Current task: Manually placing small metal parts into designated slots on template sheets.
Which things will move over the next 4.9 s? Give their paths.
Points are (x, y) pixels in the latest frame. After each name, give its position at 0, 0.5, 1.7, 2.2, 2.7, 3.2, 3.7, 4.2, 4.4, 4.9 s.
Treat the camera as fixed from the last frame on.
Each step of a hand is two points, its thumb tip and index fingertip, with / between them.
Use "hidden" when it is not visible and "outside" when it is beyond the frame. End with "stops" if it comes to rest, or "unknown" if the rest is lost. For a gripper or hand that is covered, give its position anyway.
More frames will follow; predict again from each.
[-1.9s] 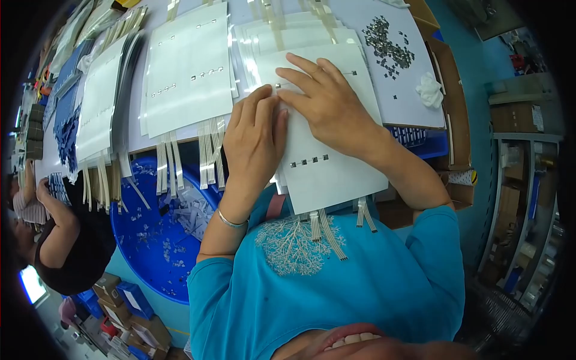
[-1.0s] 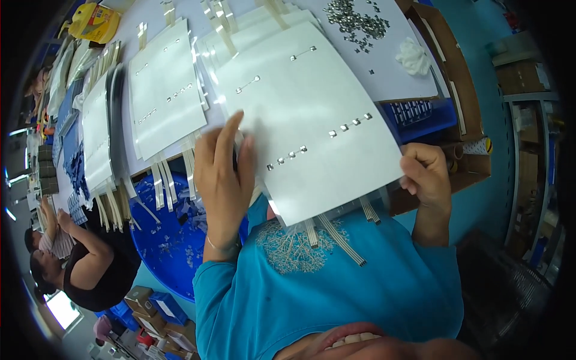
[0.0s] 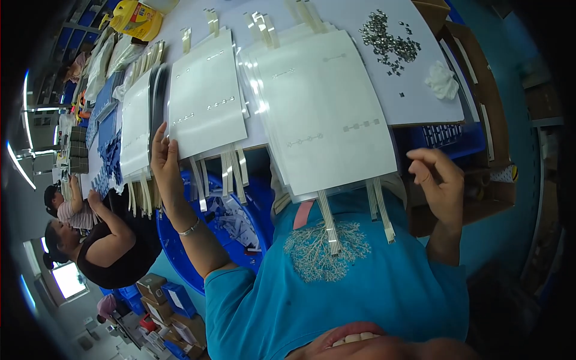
left hand: (171, 139)/(163, 123) (252, 157)/(239, 127) (313, 145)/(283, 108) (313, 146)/(284, 107) (316, 144)/(284, 107) (315, 144)/(294, 114) (308, 146)/(301, 131) (303, 148)/(299, 126) stops
right hand: (412, 160)/(411, 151) (431, 102)/(430, 89) (325, 135)/(313, 118) (324, 145)/(305, 126) (327, 140)/(309, 121) (339, 131)/(322, 123) (341, 129)/(331, 119) (403, 83)/(402, 71) (404, 85)/(405, 78) (410, 84)/(410, 76)

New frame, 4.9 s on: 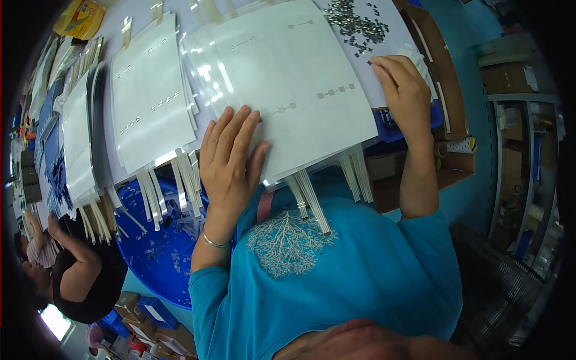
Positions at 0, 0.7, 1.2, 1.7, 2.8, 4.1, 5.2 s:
small square metal dome: (370, 62) (373, 77) (368, 74) hidden hidden (274, 114) hidden
left hand: (259, 141)/(256, 116) (262, 140)/(254, 114) (260, 139)/(258, 115) (271, 140)/(261, 113) (266, 141)/(255, 116) (271, 138)/(249, 107) (275, 143)/(269, 114)
right hand: (377, 66)/(376, 58) (381, 78)/(378, 71) (371, 89)/(369, 75) (300, 126)/(282, 109) (371, 86)/(370, 73) (289, 133)/(281, 115) (375, 81)/(374, 74)

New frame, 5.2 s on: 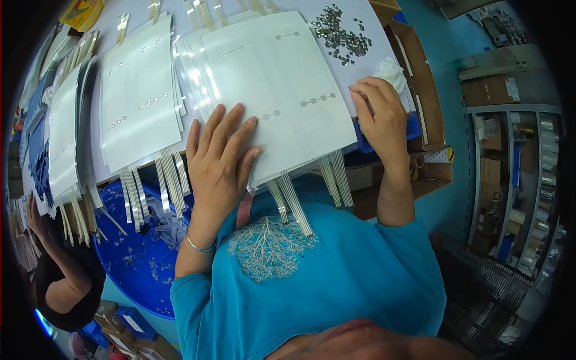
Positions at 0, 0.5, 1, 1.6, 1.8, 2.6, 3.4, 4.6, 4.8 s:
small square metal dome: hidden hidden (285, 106) (266, 117) stops
left hand: (258, 148)/(253, 119) (258, 147)/(251, 118) (259, 147)/(240, 105) (259, 146)/(242, 105) (259, 145)/(244, 106) (261, 142)/(260, 113) unknown
right hand: (357, 92)/(356, 85) (358, 96)/(357, 87) (313, 116)/(295, 102) (291, 119)/(272, 118) (294, 118)/(275, 108) (367, 87)/(365, 73) (351, 81)/(353, 77) (366, 107)/(370, 97) (363, 111)/(365, 99)

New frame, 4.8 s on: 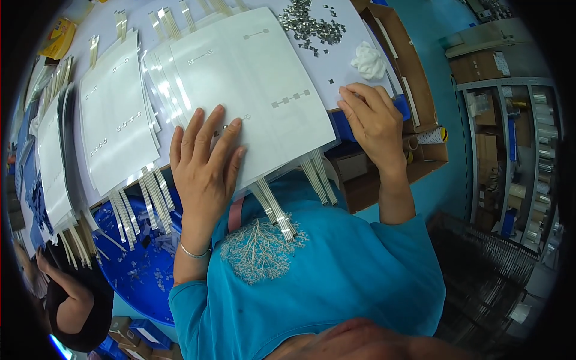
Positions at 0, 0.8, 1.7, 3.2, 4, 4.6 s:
small square metal dome: (340, 93) (251, 115) hidden (245, 120) stops
small square metal dome: (331, 81) (331, 81) (330, 81) (276, 101) stops
left hand: (240, 148)/(238, 121) (246, 144)/(227, 111) (252, 145)/(248, 114) (254, 146)/(238, 113) (253, 148)/(238, 116) unknown
right hand: (343, 102)/(344, 89) (269, 132)/(255, 111) (333, 93)/(332, 79) (286, 117)/(291, 88) (282, 131)/(279, 103) (293, 121)/(277, 106)

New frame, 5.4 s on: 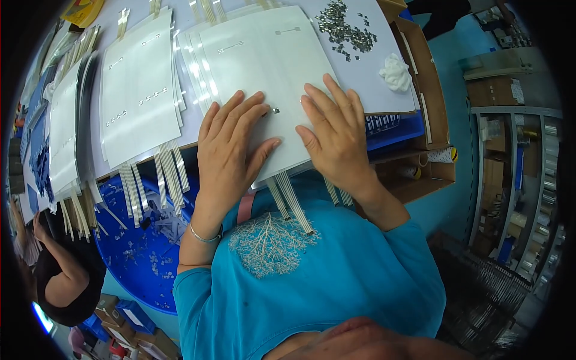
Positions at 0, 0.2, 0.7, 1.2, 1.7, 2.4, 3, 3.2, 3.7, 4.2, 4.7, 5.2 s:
small square metal dome: hidden hidden hidden hidden hidden hidden hidden hidden (369, 85) (370, 93) (370, 94) (343, 96)
right hand: (297, 130)/(298, 107) (305, 126)/(304, 106) (358, 81)/(353, 60) (356, 43)/(354, 30) (357, 37)/(357, 33) (365, 79)/(364, 76) (398, 86)/(398, 78) (376, 93)/(377, 84) (374, 84)/(375, 80) (379, 97)/(379, 88) (374, 92)/(376, 90) (369, 106)/(368, 96)

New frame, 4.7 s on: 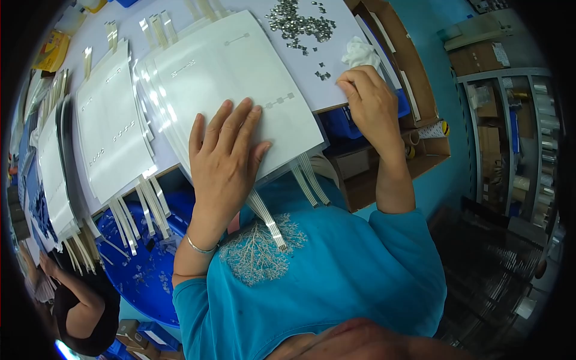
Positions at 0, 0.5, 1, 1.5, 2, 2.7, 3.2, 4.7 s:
small square metal dome: (337, 84) (307, 92) (273, 103) (267, 106) stops
left hand: (265, 141)/(257, 106) (264, 143)/(255, 104) (265, 141)/(251, 116) (266, 141)/(252, 114) (273, 137)/(270, 105) stops
right hand: (342, 81)/(344, 79) (338, 97)/(335, 87) (289, 115)/(279, 99) (306, 101)/(299, 87) (330, 81)/(328, 71) (351, 75)/(350, 64) (333, 93)/(330, 82) (347, 89)/(349, 82)

